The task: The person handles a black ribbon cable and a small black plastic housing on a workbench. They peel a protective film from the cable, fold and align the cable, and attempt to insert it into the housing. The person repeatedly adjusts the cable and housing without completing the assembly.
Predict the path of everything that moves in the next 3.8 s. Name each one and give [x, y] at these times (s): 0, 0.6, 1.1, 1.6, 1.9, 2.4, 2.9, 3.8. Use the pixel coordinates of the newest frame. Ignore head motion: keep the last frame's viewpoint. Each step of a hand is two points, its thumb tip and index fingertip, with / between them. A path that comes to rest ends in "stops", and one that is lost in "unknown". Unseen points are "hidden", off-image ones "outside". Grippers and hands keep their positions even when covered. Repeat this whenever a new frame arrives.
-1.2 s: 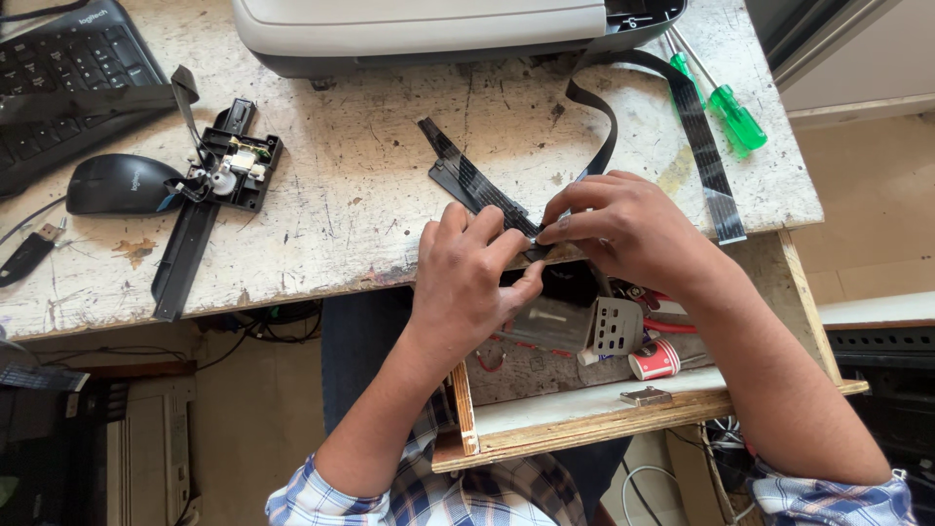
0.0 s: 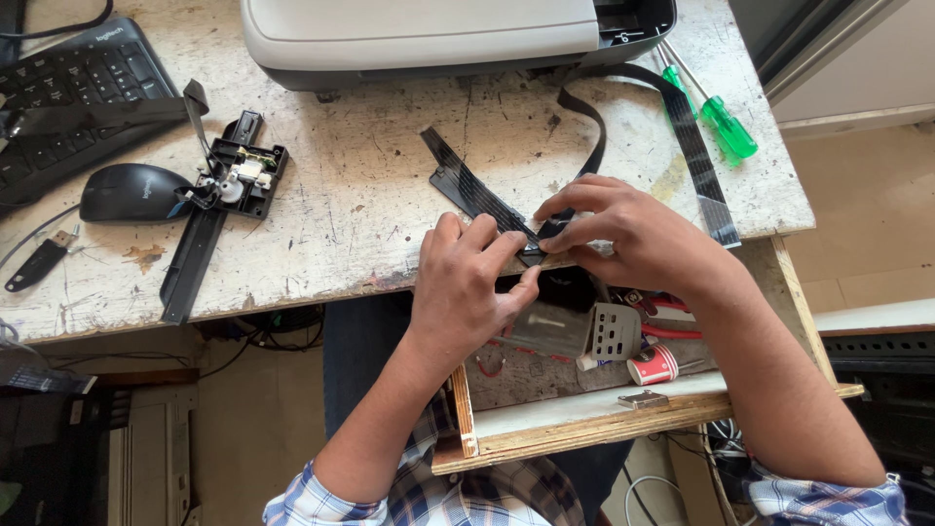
black ribbon cable: [600, 137] [605, 140] [607, 142] [586, 140] [589, 143] [578, 136] [559, 137] [546, 139]
right hand: [562, 259]/[545, 251] [562, 261]/[536, 249] [553, 254]/[531, 225] [563, 245]/[549, 236] [554, 246]/[546, 228] [540, 239]/[552, 219] [540, 245]/[564, 206] [542, 250]/[570, 199]

